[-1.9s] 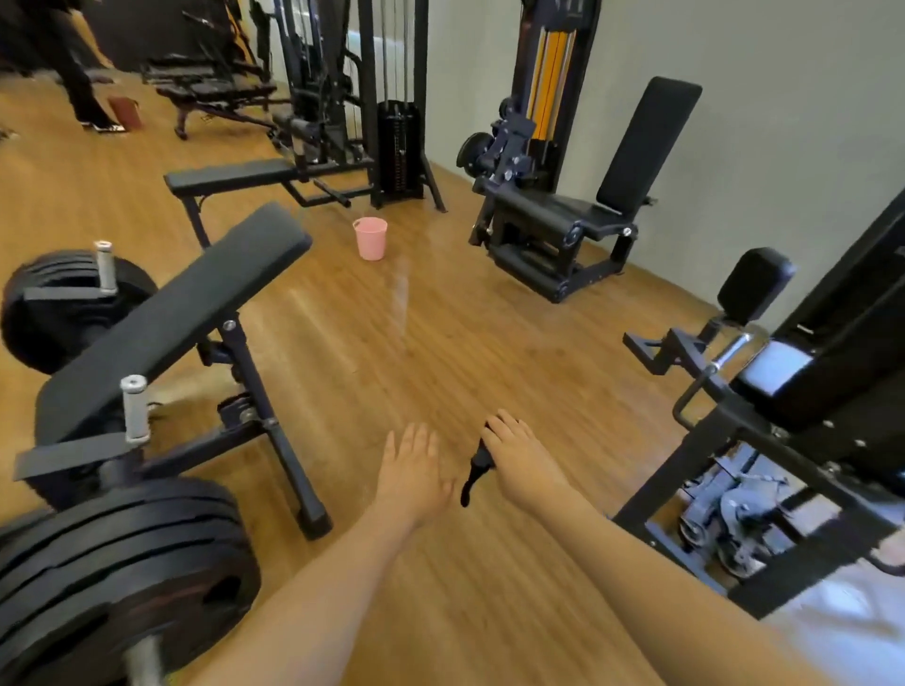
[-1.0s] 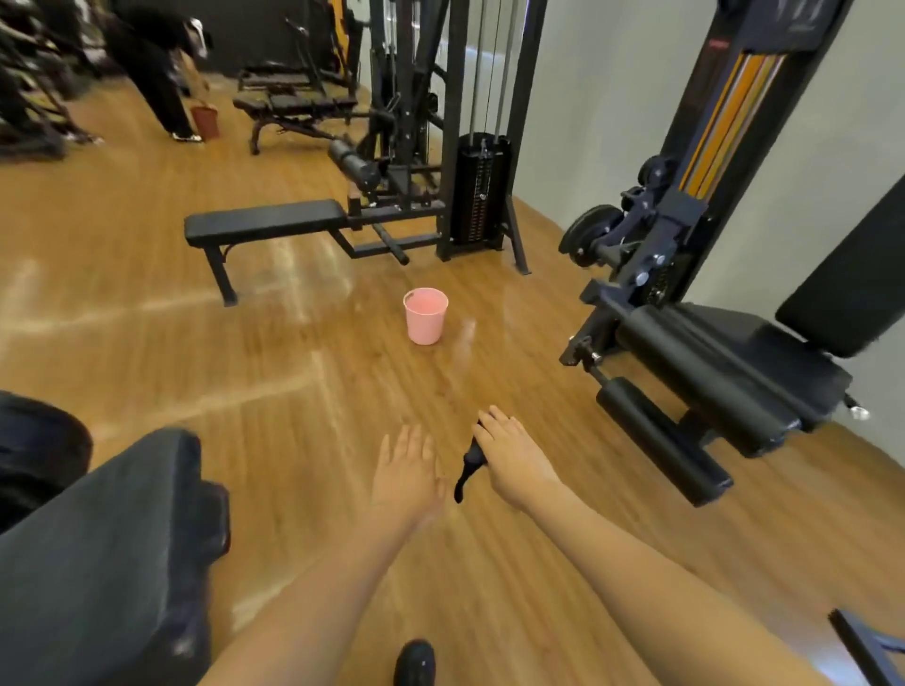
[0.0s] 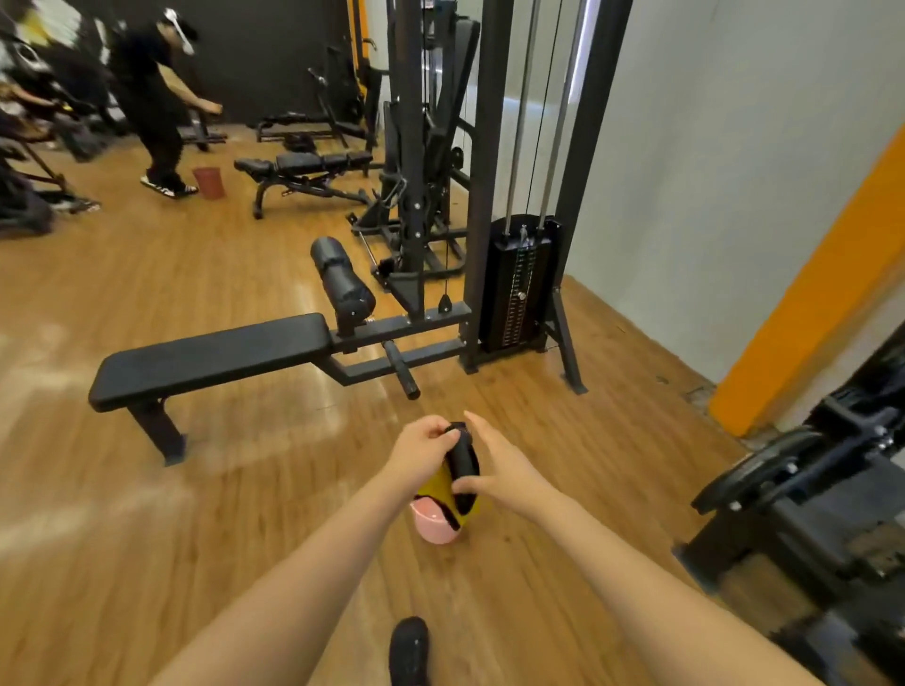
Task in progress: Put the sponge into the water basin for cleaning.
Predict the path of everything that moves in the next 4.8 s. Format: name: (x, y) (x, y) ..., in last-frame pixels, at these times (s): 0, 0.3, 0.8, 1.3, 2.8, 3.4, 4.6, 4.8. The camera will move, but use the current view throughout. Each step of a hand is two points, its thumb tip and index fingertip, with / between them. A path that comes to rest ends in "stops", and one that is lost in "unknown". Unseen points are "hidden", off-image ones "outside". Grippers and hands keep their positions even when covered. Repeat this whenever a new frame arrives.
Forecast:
gray and yellow cleaning cloth: (454, 477) (443, 366) (429, 292) (441, 274) (442, 263) (436, 243) (421, 183) (422, 182)
left hand: (455, 433)/(458, 444) (433, 315)/(436, 323) (423, 244)/(429, 248) (414, 240)/(425, 258) (401, 286)/(406, 270) (386, 244)/(371, 241) (362, 172)/(352, 161) (360, 168)/(346, 161)
right hand: (448, 487)/(463, 411) (453, 362)/(457, 341) (429, 281)/(428, 284) (449, 223)/(435, 230) (475, 229)/(465, 225) (478, 201)/(473, 197) (490, 154)/(488, 153) (487, 154)/(482, 150)

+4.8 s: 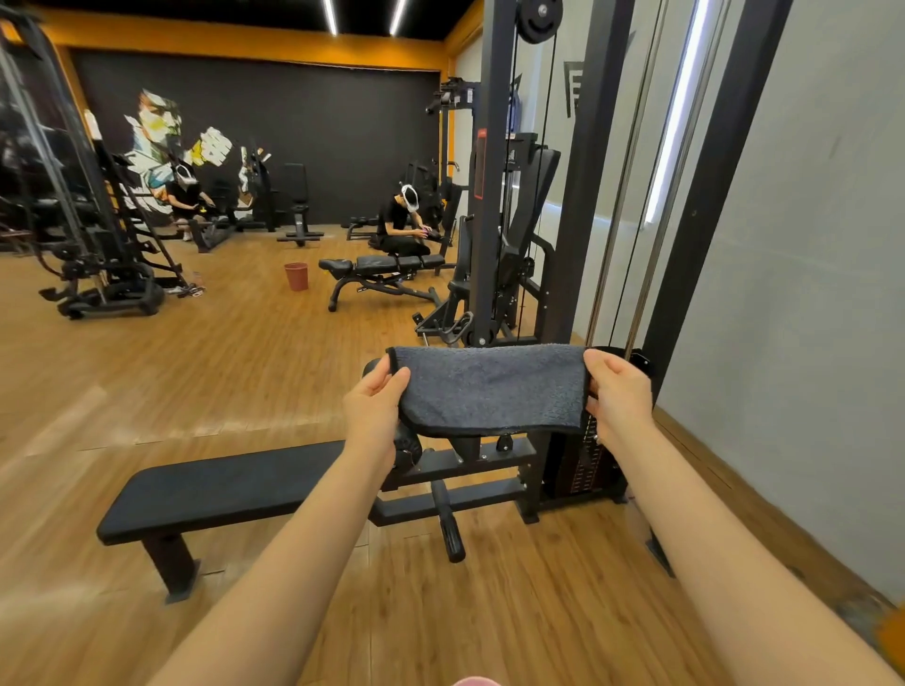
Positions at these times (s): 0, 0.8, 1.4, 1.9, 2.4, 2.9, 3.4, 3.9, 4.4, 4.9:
gray and yellow cleaning cloth: (489, 389) (503, 439) (502, 509) (511, 520) (523, 528) (523, 510) (522, 552) (520, 539) (520, 556) (512, 570)
left hand: (405, 371)/(390, 353) (410, 419)/(397, 413) (461, 485)/(463, 473) (496, 498)/(500, 470) (511, 506)/(520, 475) (504, 515)/(514, 521) (500, 507)/(512, 507) (489, 503)/(499, 505) (483, 505)/(488, 492) (484, 544)/(493, 539)
right hand: (587, 355)/(579, 347) (583, 408)/(589, 400) (527, 473)/(531, 466) (514, 483)/(510, 472) (516, 482)/(511, 479) (553, 486)/(535, 470) (536, 533)/(527, 525) (544, 511)/(538, 504) (541, 519)/(531, 514) (523, 539)/(517, 535)

